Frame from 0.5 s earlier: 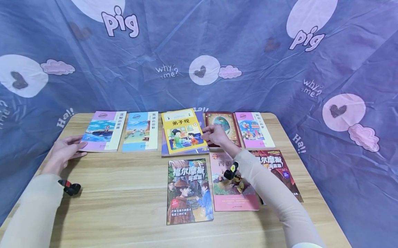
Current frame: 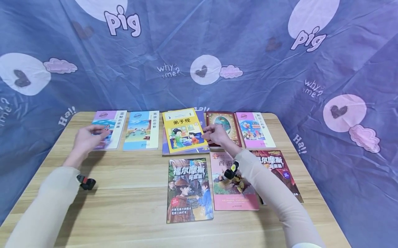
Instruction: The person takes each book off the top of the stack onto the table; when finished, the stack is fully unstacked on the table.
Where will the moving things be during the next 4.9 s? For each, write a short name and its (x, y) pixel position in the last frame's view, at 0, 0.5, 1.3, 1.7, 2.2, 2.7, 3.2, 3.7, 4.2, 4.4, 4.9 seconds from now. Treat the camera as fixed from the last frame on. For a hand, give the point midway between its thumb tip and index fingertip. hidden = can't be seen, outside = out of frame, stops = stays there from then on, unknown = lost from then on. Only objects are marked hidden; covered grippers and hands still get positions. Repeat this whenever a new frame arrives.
yellow illustrated book: (184, 130) (184, 130) (184, 131) (182, 131) (181, 131) (181, 131) (180, 131) (166, 141) (141, 160) (137, 172) (134, 191)
left hand: (109, 129) (152, 130) (170, 135) (170, 137) (169, 137) (168, 137) (167, 136) (152, 145) (125, 167) (120, 179) (117, 199)

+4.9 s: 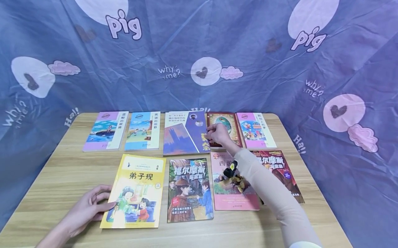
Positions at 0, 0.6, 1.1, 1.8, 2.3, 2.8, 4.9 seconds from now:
left hand: (118, 199) (118, 196) (132, 161) (164, 136) (169, 134) (168, 131) unknown
right hand: (209, 133) (210, 133) (209, 133) (209, 133) (209, 133) (208, 133) (199, 142)

